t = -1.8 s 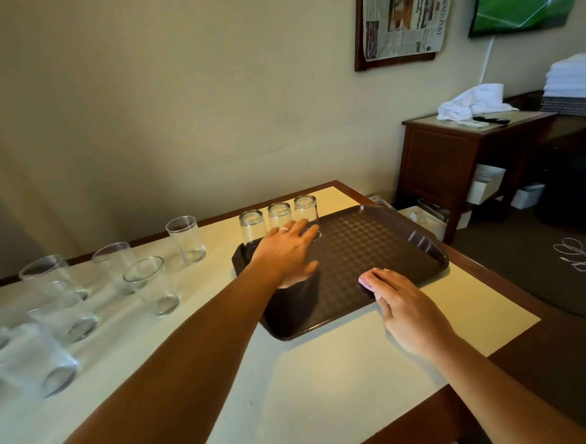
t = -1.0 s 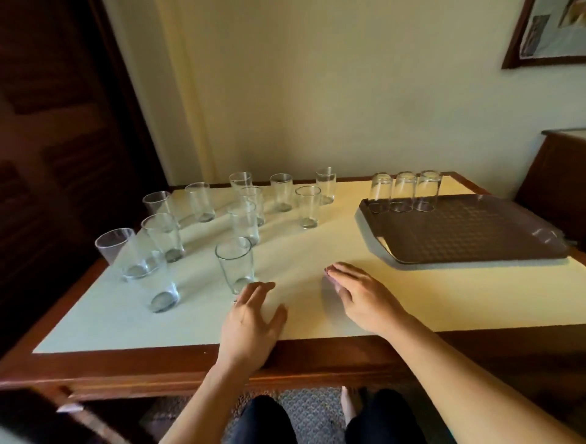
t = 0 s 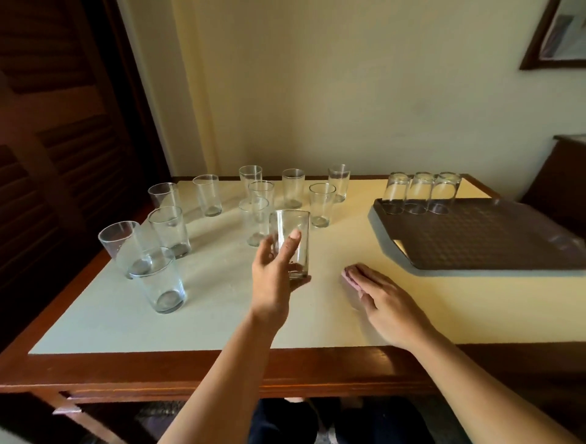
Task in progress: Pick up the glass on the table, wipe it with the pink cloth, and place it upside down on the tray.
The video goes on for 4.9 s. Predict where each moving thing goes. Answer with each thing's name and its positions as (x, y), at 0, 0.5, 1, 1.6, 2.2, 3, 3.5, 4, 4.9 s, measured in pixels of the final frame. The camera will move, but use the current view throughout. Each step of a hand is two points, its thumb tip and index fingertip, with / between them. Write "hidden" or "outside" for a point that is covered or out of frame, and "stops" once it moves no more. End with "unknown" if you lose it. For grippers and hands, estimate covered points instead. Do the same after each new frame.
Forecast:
clear drinking glass: (290, 243) (335, 229) (318, 212) (337, 241) (344, 236) (354, 212) (369, 219) (367, 221) (354, 209)
pink cloth: (349, 276) (351, 277) (350, 275) (360, 231) (352, 230) (370, 223) (390, 228) (387, 189) (367, 207)
left hand: (302, 232)/(290, 233) (333, 246)/(318, 231) (307, 208)/(309, 212) (330, 212)/(341, 222) (335, 229)/(352, 220) (356, 212)/(351, 190) (361, 213)/(360, 193) (371, 225)/(358, 196) (354, 210)/(361, 186)
right hand: (361, 292)/(346, 268) (363, 287)/(352, 260) (364, 286)/(350, 260) (370, 246)/(368, 216) (361, 263)/(357, 232) (372, 257)/(369, 221) (387, 255)/(401, 210) (388, 221)/(389, 186) (374, 243)/(372, 210)

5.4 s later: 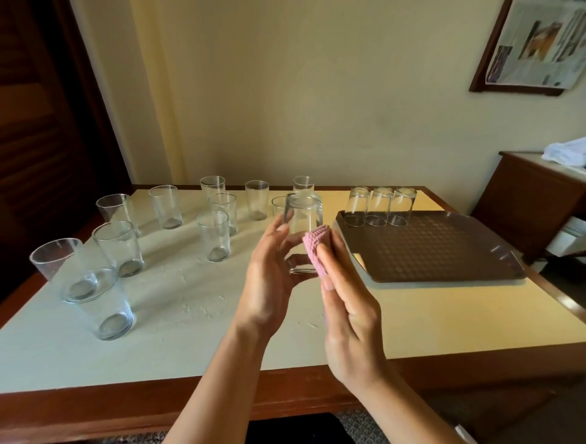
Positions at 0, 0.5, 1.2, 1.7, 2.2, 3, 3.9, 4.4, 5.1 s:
clear drinking glass: (302, 232) (305, 234) (310, 232) (315, 241) (311, 227) (304, 214) (326, 228) (324, 236) (322, 237)
pink cloth: (316, 246) (320, 234) (322, 241) (333, 221) (326, 213) (317, 223) (339, 228) (344, 205) (337, 224)
left hand: (300, 229)/(302, 209) (305, 239)/(312, 226) (289, 227)/(305, 212) (314, 242)/(320, 217) (303, 222)/(317, 207) (301, 218)/(301, 191) (319, 227)/(316, 197) (342, 250)/(314, 204) (314, 244)/(317, 209)
right hand: (318, 281)/(314, 245) (325, 267)/(319, 235) (324, 279)/(328, 241) (334, 253)/(345, 215) (330, 247)/(337, 209) (323, 258)/(326, 222) (339, 264)/(345, 229) (349, 236)/(353, 201) (340, 257)/(340, 224)

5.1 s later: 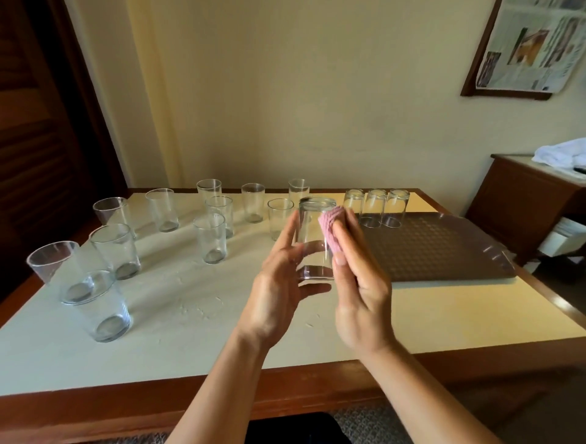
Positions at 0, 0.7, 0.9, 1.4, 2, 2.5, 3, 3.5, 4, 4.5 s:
clear drinking glass: (316, 238) (300, 234) (309, 236) (296, 236) (298, 242) (312, 248) (305, 239) (304, 247) (336, 266) (336, 270)
pink cloth: (330, 225) (310, 253) (319, 214) (313, 225) (315, 246) (328, 222) (319, 222) (315, 243) (350, 253) (345, 246)
left hand: (308, 244)/(311, 211) (298, 237)/(302, 216) (300, 243)/(298, 214) (311, 245)/(292, 210) (300, 245)/(285, 208) (310, 257)/(299, 217) (309, 253)/(287, 211) (309, 251)/(300, 221) (334, 262)/(337, 237) (349, 288)/(332, 240)
right hand: (333, 257)/(333, 225) (318, 282)/(313, 252) (329, 245)/(324, 214) (320, 258)/(318, 226) (319, 278)/(318, 245) (329, 252)/(330, 219) (325, 253)/(324, 221) (320, 276)/(319, 243) (352, 283)/(354, 251) (363, 256)/(345, 232)

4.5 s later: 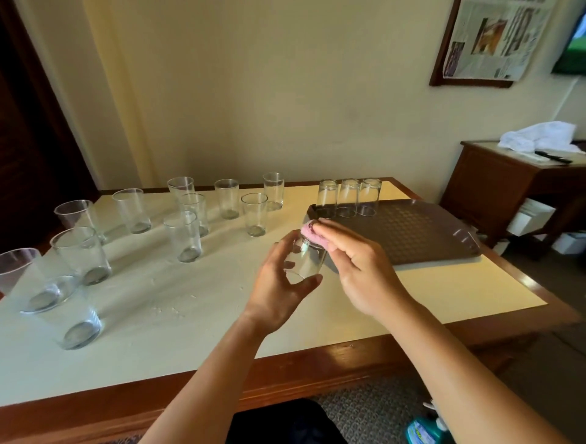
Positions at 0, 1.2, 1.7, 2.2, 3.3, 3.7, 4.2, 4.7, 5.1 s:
clear drinking glass: (308, 259) (306, 266) (326, 270) (340, 261) (393, 226) (396, 223) (398, 202) (389, 197) (390, 196)
pink cloth: (313, 234) (303, 239) (326, 230) (348, 227) (426, 251) stops
left hand: (321, 276)/(302, 229) (326, 276)/(304, 237) (344, 278)/(323, 237) (358, 263)/(344, 231) (410, 234)/(390, 200) (411, 231)/(413, 199) (403, 213)/(411, 183) (394, 208)/(400, 178) (396, 208)/(402, 178)
right hand: (330, 243)/(312, 220) (326, 246)/(303, 226) (349, 228)/(327, 213) (372, 230)/(349, 215) (431, 272)/(426, 250) (430, 273)/(426, 251) (431, 273)/(430, 251) (431, 274)/(429, 252) (433, 268)/(428, 251)

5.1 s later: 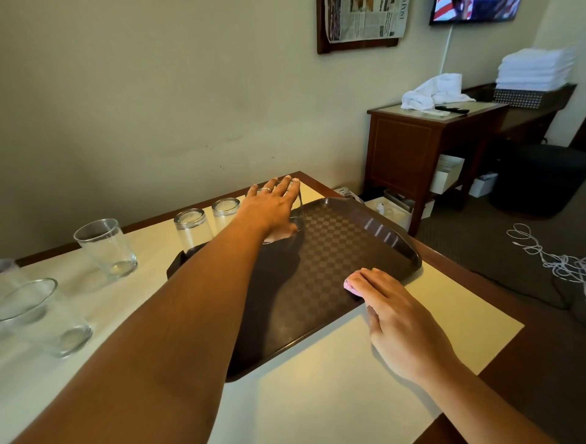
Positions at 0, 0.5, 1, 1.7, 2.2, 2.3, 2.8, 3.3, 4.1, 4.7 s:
pink cloth: (353, 286) (352, 282) (159, 427) outside outside outside outside outside outside outside
left hand: (299, 223)/(296, 177) (262, 281)/(263, 228) outside unknown
right hand: (366, 312)/(353, 284) (370, 316)/(350, 286) (202, 438)/(151, 423) outside outside outside outside outside outside outside

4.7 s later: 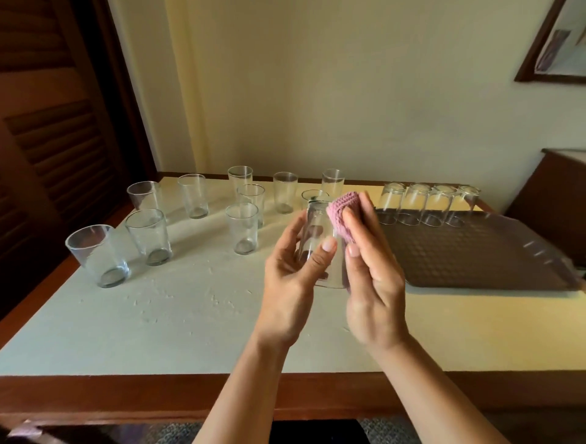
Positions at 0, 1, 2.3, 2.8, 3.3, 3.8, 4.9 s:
clear drinking glass: (323, 244) (336, 232) (354, 243) (353, 241) (351, 230) (363, 232) (356, 227)
pink cloth: (342, 213) (358, 235) (380, 234) (379, 215) (381, 241) (397, 237) (387, 249)
left hand: (331, 239)/(311, 210) (340, 231)/(321, 197) (346, 238)/(337, 205) (347, 242)/(349, 211) (358, 239)/(337, 201) (382, 247)/(358, 205) (377, 250)/(340, 198)
right hand: (346, 249)/(343, 215) (354, 267)/(360, 227) (373, 270)/(381, 228) (378, 246)/(385, 208) (379, 270)/(381, 225) (393, 263)/(403, 218) (386, 271)/(392, 225)

